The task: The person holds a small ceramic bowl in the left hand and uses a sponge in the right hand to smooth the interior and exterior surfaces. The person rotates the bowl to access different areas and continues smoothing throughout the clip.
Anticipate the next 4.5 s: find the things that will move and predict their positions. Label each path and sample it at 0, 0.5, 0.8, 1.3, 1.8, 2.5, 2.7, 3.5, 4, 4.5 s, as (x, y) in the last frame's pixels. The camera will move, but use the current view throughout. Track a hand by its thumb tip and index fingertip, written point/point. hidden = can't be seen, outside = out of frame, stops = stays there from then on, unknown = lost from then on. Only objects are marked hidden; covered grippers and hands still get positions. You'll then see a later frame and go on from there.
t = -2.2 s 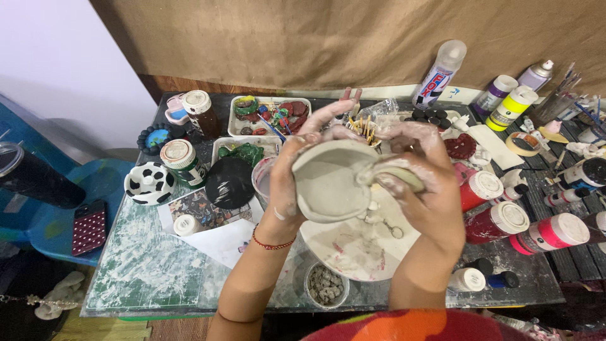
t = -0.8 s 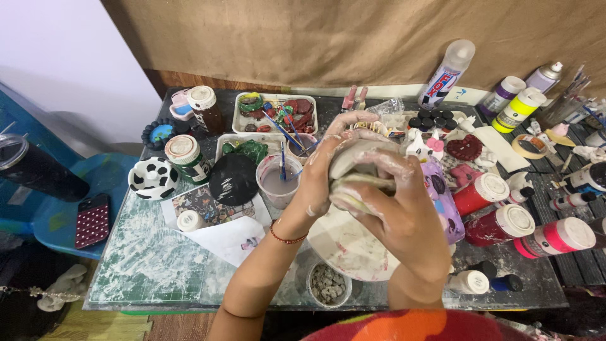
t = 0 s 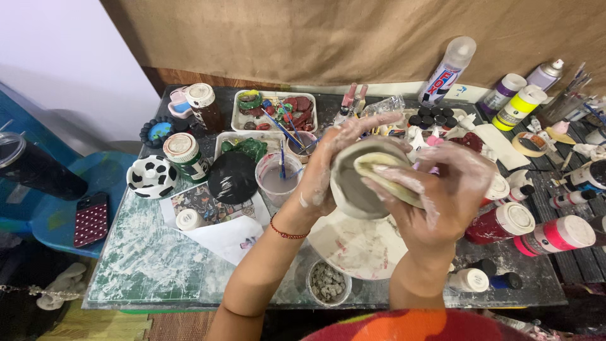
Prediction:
small gray clay bowl: (367, 178) (366, 173) (364, 166) (355, 176) (359, 177) (364, 184) (364, 184) (356, 184) stops
round yellow sponge: (390, 176) (410, 174) (460, 182) (473, 175) (440, 173) (403, 163) (405, 163) (410, 163) (408, 165) (411, 160)
left hand: (339, 120)/(397, 119) (359, 128)/(388, 116) (332, 110)/(377, 103) (322, 119)/(386, 109) (342, 132)/(376, 106) (367, 151)/(362, 95) (367, 152)/(360, 99) (357, 149)/(367, 105) (363, 152)/(373, 110) (361, 153)/(369, 112)
right hand: (365, 182)/(391, 168) (394, 176)/(407, 158) (445, 167)/(463, 165) (494, 171)/(497, 161) (414, 170)/(433, 161) (379, 165)/(393, 137) (380, 162)/(394, 136) (367, 179)/(403, 131) (379, 174)/(396, 129) (377, 162)/(404, 120)

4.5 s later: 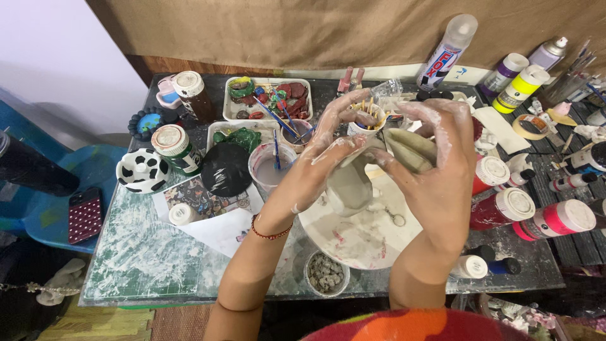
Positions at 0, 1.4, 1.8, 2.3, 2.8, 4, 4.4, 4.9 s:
small gray clay bowl: (351, 176) (344, 174) (344, 171) (338, 175) (342, 171) (339, 198) (333, 199) (326, 189)
round yellow sponge: (410, 150) (399, 153) (401, 152) (398, 158) (402, 156) (417, 166) (429, 174) (441, 176)
left hand: (358, 143)/(366, 99) (345, 138)/(362, 92) (336, 129)/(356, 84) (331, 128)/(356, 88) (332, 128)/(357, 90) (338, 153)/(399, 119) (321, 145)/(396, 125) (309, 123)/(385, 120)
right hand: (375, 152)/(404, 107) (364, 157)/(397, 104) (368, 150)/(391, 116) (362, 148)/(385, 136) (366, 140)/(383, 126) (438, 147)/(428, 147) (418, 222)/(379, 165) (437, 223)/(400, 169)

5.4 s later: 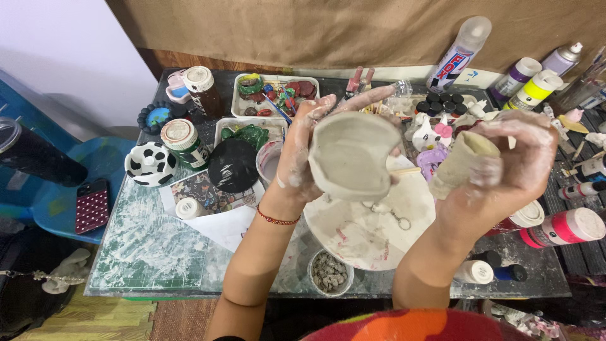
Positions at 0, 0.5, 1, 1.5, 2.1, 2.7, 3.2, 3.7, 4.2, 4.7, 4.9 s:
small gray clay bowl: (352, 156) (347, 119) (396, 125) (396, 135) (404, 130) (353, 174) (357, 121) (382, 139) (366, 127) stops
round yellow sponge: (465, 164) (381, 159) hidden hidden (410, 186) (398, 202) (445, 182) (420, 169) (388, 154) (416, 154) (416, 150)
left hand: (316, 100)/(383, 102) (298, 100)/(326, 63) (367, 158)/(361, 70) (328, 151)/(363, 63) (387, 177)/(360, 59) (342, 232)/(376, 123) (360, 162)/(364, 82) (398, 162)/(404, 109) (375, 139)/(380, 93) (385, 147)/(379, 87) (386, 141)/(384, 77)
right hand: (488, 163)/(488, 135) (342, 163)/(384, 92) (393, 171)/(432, 95) (388, 185)/(435, 101) (468, 143)/(414, 100) (409, 165)/(363, 127) (493, 203)/(482, 158) (408, 194)/(417, 159) (370, 153)/(387, 144) (402, 138)/(417, 131) (400, 139)/(422, 129)

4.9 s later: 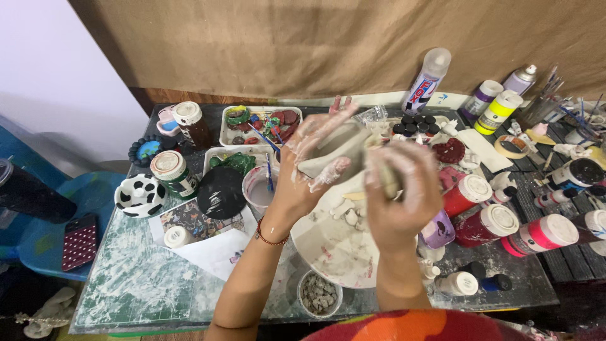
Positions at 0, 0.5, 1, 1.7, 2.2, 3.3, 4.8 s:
small gray clay bowl: (336, 152) (335, 145) (342, 151) (348, 149) (344, 148) (355, 151) (340, 173)
round yellow sponge: (383, 170) (380, 176) (390, 163) (413, 151) (431, 145) (393, 151) (382, 165)
left hand: (355, 164)/(351, 109) (344, 152)/(337, 101) (358, 157)/(355, 110) (362, 165)/(340, 102) (353, 154)/(329, 94) (330, 128)/(348, 115) (348, 147)/(358, 136)
right hand: (369, 161)/(386, 152) (361, 165)/(373, 156) (400, 166)/(397, 138) (395, 146)/(426, 142) (417, 125)/(460, 123) (378, 147)/(388, 134) (363, 169)/(379, 161)

